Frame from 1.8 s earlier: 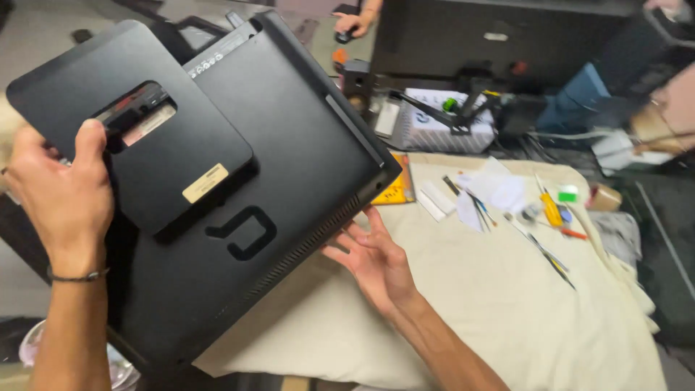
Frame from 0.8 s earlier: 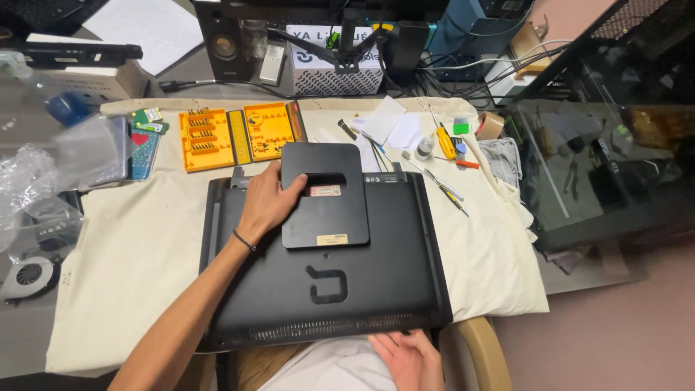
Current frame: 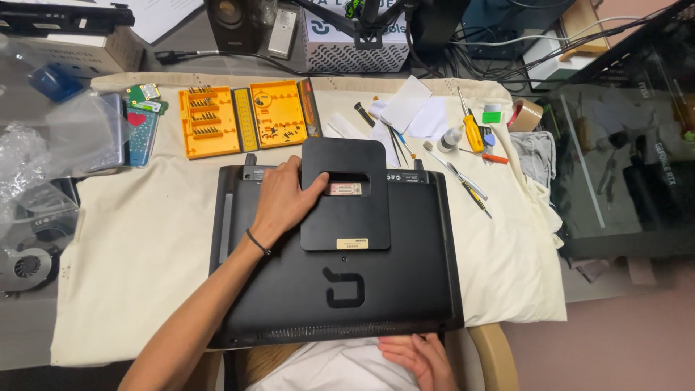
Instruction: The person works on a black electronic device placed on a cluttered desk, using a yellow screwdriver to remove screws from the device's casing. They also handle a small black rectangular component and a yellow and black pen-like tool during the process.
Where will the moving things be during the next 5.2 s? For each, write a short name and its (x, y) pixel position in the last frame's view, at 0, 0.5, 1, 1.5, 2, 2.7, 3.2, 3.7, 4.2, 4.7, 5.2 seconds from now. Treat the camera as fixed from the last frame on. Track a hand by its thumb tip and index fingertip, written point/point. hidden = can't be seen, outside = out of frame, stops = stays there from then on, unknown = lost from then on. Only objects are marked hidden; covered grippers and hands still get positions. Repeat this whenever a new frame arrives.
black all-in-one computer: (338, 252) (341, 257) (341, 253) (338, 257) (343, 255) (341, 251) (343, 250) (341, 251) (321, 256) stops
black and yellow precision screwdriver: (366, 116) (366, 116) (366, 116) (366, 116) (366, 116) (374, 103) (471, 148) (478, 182) (447, 182) (395, 222) (369, 226)
left hand: (325, 175)/(302, 184) (322, 184)/(299, 183) (250, 216)/(228, 181) (237, 226)/(214, 194) (226, 222)/(216, 197) (228, 219)/(223, 198) (233, 216)/(228, 196) (236, 219)/(228, 200) (317, 238)/(313, 216) (350, 246)/(354, 231) (330, 236)/(329, 228)

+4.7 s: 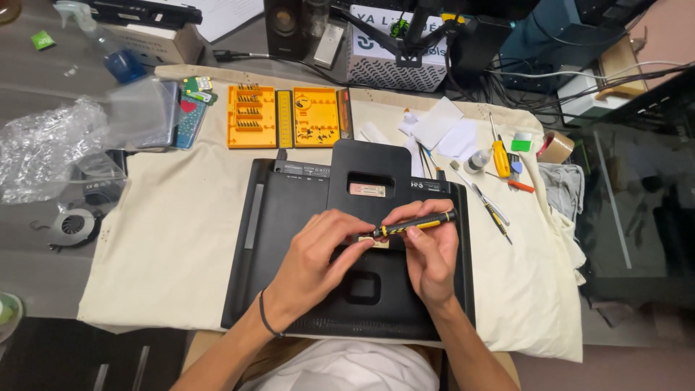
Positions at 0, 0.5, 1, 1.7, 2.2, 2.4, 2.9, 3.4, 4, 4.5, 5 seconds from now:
black and yellow precision screwdriver: (415, 224) (390, 224) (319, 227) (72, 250) (46, 214) (69, 235) (116, 136) (48, 112) (103, 191) (161, 218) (287, 211)
left hand: (369, 241)/(374, 227) (350, 230)/(352, 221) (281, 231)/(279, 223) outside outside outside (106, 177)/(101, 152) (48, 186)/(20, 150) (27, 235)/(27, 199) (90, 244)/(102, 205) (249, 228)/(245, 213)
right hand: (414, 229)/(422, 216) (384, 224)/(396, 217) (317, 233)/(314, 218) (83, 257)/(58, 247) (45, 208)/(21, 237) (67, 225)/(55, 249) (85, 173)/(63, 130) (37, 118)/(20, 47) (133, 177)/(144, 153) (190, 215)/(201, 192) (313, 201)/(326, 187)

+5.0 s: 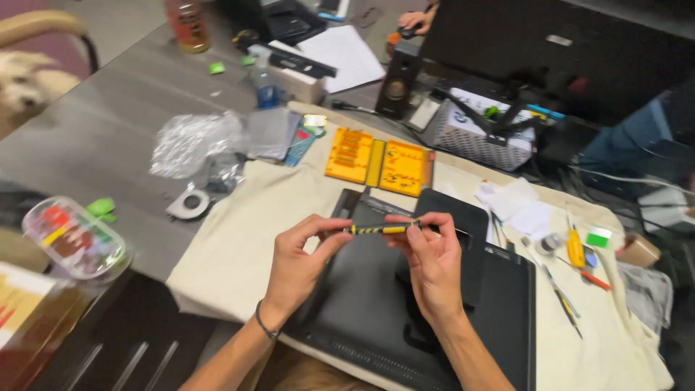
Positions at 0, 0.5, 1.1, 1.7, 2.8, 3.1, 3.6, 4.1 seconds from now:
black and yellow precision screwdriver: (383, 229) (493, 305) (506, 302) (507, 262) (440, 193) (443, 202) (441, 199) (447, 217)
left hand: (350, 235)/(351, 220) (473, 298)/(460, 284) (495, 280)/(470, 289) (485, 248)/(481, 252) (416, 183)/(417, 185) (405, 175)/(401, 181) (350, 145)/(352, 138) (346, 143)/(347, 141)
right hand: (409, 227)/(421, 218) (505, 317)/(514, 306) (506, 306)/(508, 300) (505, 267)/(507, 256) (435, 198)/(440, 193) (436, 202)/(440, 196) (435, 201)/(439, 195) (440, 218)/(444, 212)

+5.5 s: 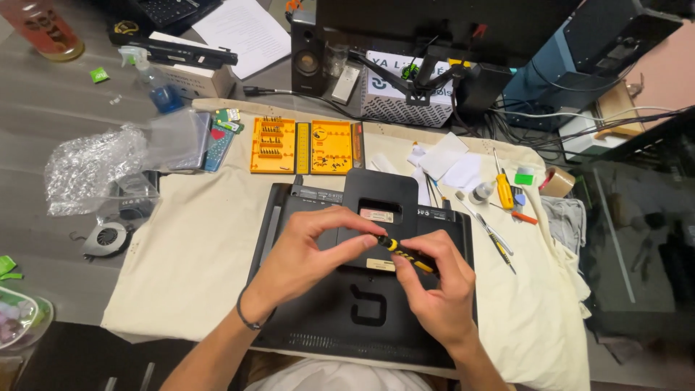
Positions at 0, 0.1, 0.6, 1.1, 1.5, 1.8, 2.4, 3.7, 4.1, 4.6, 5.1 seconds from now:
black and yellow precision screwdriver: (407, 255) (397, 255) (376, 267) (368, 292) (368, 286) (374, 283) (382, 268) (373, 269) (374, 258) (368, 278) (388, 298)
left hand: (372, 242)/(382, 235) (367, 249)/(372, 238) (355, 243)/(369, 245) (368, 260)/(382, 266) (377, 258)/(389, 275) (387, 257)/(391, 247) (374, 246)/(382, 228) (376, 249)/(348, 249) (374, 255)/(366, 251) (359, 270)/(344, 268) (372, 276)/(375, 287)
right hand: (397, 255)/(404, 246) (390, 257)/(394, 247) (371, 272)/(372, 268) (374, 284)/(361, 280) (384, 279)/(374, 307) (393, 265)/(368, 286) (382, 259)/(376, 265) (366, 260)/(371, 254) (381, 262)/(381, 248) (372, 277)/(375, 272) (402, 288)/(400, 281)

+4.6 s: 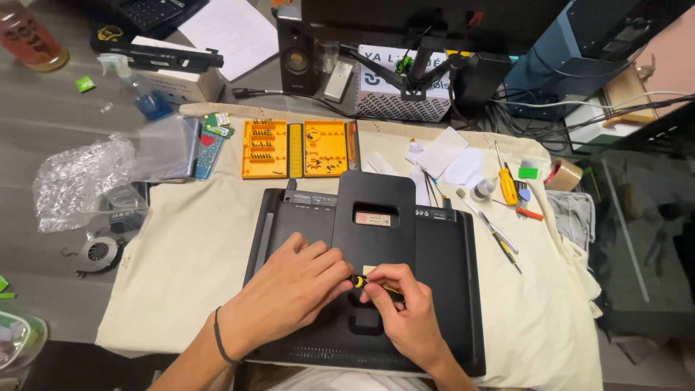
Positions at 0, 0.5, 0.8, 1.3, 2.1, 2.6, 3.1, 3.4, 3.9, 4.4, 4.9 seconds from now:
black and yellow precision screwdriver: (367, 283) (389, 303) (400, 284) (398, 266) (397, 165) stops
yellow-handled screwdriver: (507, 185) (507, 185) (507, 185) (507, 185) (507, 185) (507, 185) (507, 185) (511, 183) (554, 207) (494, 210) (484, 212)
left hand: (352, 283)/(336, 280) (367, 286)/(370, 298) (381, 272)/(384, 278) (391, 242)/(382, 246) (259, 210)/(261, 193) (288, 232)/(272, 190) (277, 220)/(278, 200) (339, 220)/(341, 190) (416, 255)/(410, 202) stops
right hand: (367, 287)/(370, 281) (399, 297)/(397, 290) (411, 279)/(410, 267) (405, 253)/(397, 227) (464, 248)/(464, 233) (462, 282)/(469, 252) (524, 209)/(517, 202) (505, 187)/(516, 183) (542, 214)/(567, 204) (482, 216)/(500, 198) (469, 206)/(502, 225)

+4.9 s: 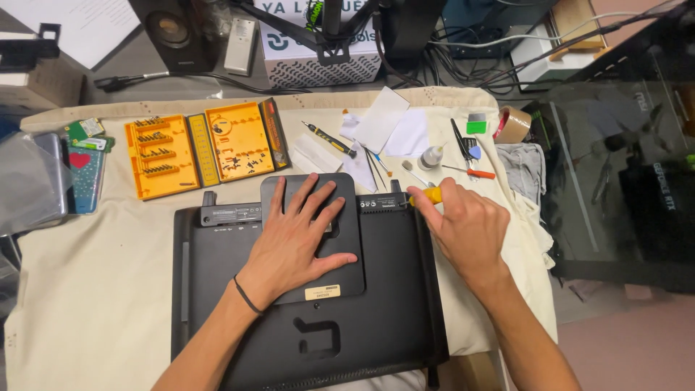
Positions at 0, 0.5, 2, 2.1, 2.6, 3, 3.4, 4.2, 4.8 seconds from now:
yellow-handled screwdriver: (428, 197) (421, 210) (440, 189) (437, 193) (433, 193) (426, 194) (422, 192) (411, 203) (411, 203)
left hand: (356, 259)/(342, 201) (355, 258)/(342, 202) (366, 243)/(364, 222) (366, 243)/(365, 223) (368, 243)/(369, 220) (367, 240)/(369, 216) (366, 240)/(369, 216) (367, 240)/(365, 218) (366, 240)/(364, 218)
right hand: (411, 190)/(449, 207) (419, 219)/(423, 201) (438, 197)/(459, 184) (436, 198)/(457, 187) (429, 196)/(441, 183) (424, 196)/(420, 181) (419, 206)/(416, 184) (419, 203)/(431, 198) (422, 205)/(420, 196)

